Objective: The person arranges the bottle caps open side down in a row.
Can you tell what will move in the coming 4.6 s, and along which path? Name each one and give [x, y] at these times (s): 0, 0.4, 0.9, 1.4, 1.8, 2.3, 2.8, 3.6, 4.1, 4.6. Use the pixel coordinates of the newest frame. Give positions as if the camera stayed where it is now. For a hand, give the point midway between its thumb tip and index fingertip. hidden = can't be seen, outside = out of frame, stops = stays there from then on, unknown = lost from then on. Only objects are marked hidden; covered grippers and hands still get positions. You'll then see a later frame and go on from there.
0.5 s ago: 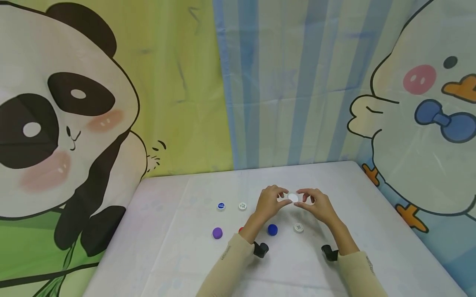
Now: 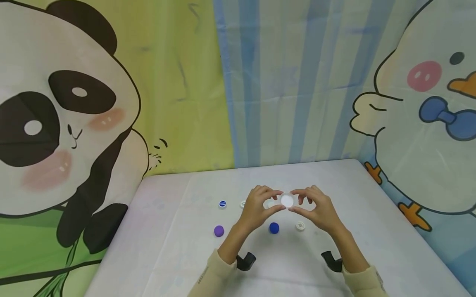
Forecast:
large white bottle cap: [287, 200] [278, 215] [274, 219] [271, 222] [270, 222] [269, 221] [266, 217] [270, 226] stops
left hand: [282, 202] [273, 218] [269, 221] [261, 218] [263, 223] [262, 223] [259, 221] [264, 229] stops
right hand: [291, 203] [281, 218] [278, 222] [275, 225] [272, 226] stops

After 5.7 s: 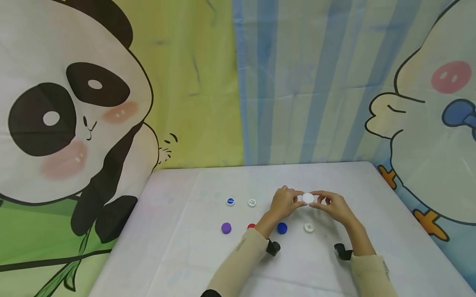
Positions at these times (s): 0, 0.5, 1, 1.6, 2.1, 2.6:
large white bottle cap: [308, 198] [307, 206] stops
left hand: [304, 200] [304, 208] [303, 210] [305, 210] [308, 231] [307, 232]
right hand: [310, 201] [309, 209] [308, 211] [320, 212] [313, 230] [313, 233]

